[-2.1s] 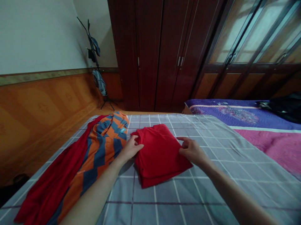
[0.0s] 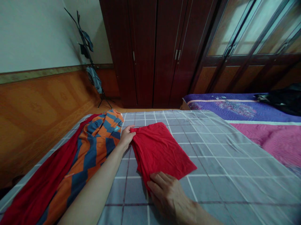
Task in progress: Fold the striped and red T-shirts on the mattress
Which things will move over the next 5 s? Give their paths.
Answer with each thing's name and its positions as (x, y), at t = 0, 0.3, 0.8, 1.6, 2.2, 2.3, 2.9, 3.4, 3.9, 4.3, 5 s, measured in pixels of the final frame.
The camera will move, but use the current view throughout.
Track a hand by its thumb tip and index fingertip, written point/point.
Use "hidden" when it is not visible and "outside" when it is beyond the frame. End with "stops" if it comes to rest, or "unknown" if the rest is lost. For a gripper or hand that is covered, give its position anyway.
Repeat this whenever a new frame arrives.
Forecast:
folded red T-shirt: (161, 154) (160, 155) (165, 149) (164, 155) (164, 155) (164, 155) (164, 155) (164, 155) (164, 155) (164, 155) (166, 156)
left hand: (136, 133)/(136, 125) (134, 130)/(135, 121) (143, 135)/(146, 128) (151, 147)/(143, 132) (155, 165)/(145, 143) (155, 165)/(145, 143) (155, 165)/(145, 143) (157, 152)/(149, 135) (144, 138)/(139, 129) (148, 145)/(141, 134) (164, 126)/(169, 125)
right hand: (153, 190)/(149, 191) (150, 204)/(149, 199) (146, 186)/(141, 174) (133, 210)/(130, 196) (156, 133)/(156, 125) (154, 133)/(153, 124) (158, 130)/(160, 122) (149, 150)/(146, 146) (150, 150)/(147, 144) (164, 128)/(165, 124) (171, 138)/(174, 141)

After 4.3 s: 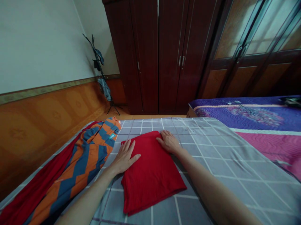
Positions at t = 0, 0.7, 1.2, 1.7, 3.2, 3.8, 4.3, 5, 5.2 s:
left hand: (139, 155)/(134, 142) (159, 135)/(165, 134) (160, 134)/(160, 134) (160, 132)/(162, 132) (159, 133)/(160, 134) (159, 134)/(161, 134) (165, 136)/(166, 128) (148, 147)/(146, 136) (148, 167)/(148, 149)
right hand: (157, 138)/(160, 133) (165, 149)/(167, 152) (167, 150)/(169, 153) (166, 140)/(162, 138) (183, 189)/(188, 192) (155, 176)/(156, 154) (159, 187)/(160, 163) stops

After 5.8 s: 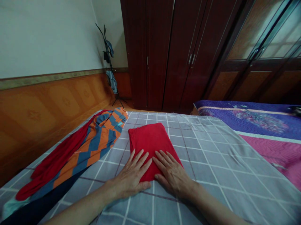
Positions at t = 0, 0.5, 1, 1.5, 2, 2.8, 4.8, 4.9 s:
folded red T-shirt: (151, 147) (151, 147) (151, 147) (151, 147) (151, 147) (151, 147) (159, 144) (170, 145)
left hand: (150, 186)/(154, 161) (154, 175)/(159, 158) (152, 172)/(151, 152) (152, 171)/(152, 148) (163, 153)/(159, 138) (133, 134)/(130, 129) (158, 127)/(155, 125) (166, 125)/(162, 123)
right hand: (157, 175)/(153, 157) (159, 169)/(157, 153) (159, 171)/(161, 152) (159, 172)/(161, 152) (158, 172)/(161, 153) (159, 171)/(161, 152) (186, 157)/(179, 149) (197, 156)/(189, 149)

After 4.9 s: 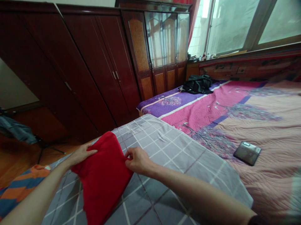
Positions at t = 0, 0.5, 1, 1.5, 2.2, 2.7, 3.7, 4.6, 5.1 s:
folded red T-shirt: (104, 172) (150, 140) (153, 144) (151, 142) stops
orange and blue striped T-shirt: (18, 189) (18, 189) (18, 189) (18, 189) (18, 189) (18, 189) outside outside outside
left hand: (100, 150)/(98, 149) (138, 123)/(135, 123) (142, 124)/(142, 122) (161, 130)/(159, 125) (154, 146)/(150, 135) (66, 194)/(69, 175) outside outside unknown
right hand: (130, 163)/(125, 159) (169, 136)/(169, 136) (173, 138)/(172, 135) (157, 153)/(161, 139) (158, 152)/(160, 139) unknown

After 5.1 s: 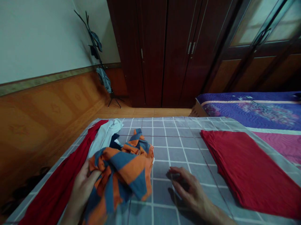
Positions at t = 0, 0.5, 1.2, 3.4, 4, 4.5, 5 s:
orange and blue striped T-shirt: (129, 172) (122, 166) (124, 181) outside (169, 139) (159, 168) (159, 159)
right hand: (175, 184)/(169, 173) (174, 184)/(167, 172) (147, 152)/(137, 143) unknown

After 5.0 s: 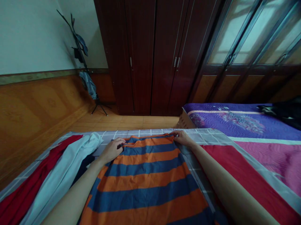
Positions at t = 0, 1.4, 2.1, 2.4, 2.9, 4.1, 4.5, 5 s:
orange and blue striped T-shirt: (146, 184) (146, 184) (143, 182) (143, 180) (141, 179) (147, 180) (145, 181) (143, 181)
left hand: (123, 146)/(127, 146) (110, 140)/(109, 139) (106, 134)/(106, 134) (110, 138)/(109, 139) (103, 137)/(104, 138) (109, 136)/(108, 137) stops
right hand: (175, 139)/(170, 135) (180, 133)/(181, 131) (180, 134)/(179, 133) (179, 132)/(176, 131) (178, 133)/(176, 133) (174, 134)/(176, 132) (173, 133)/(170, 132) (171, 141)/(169, 140)

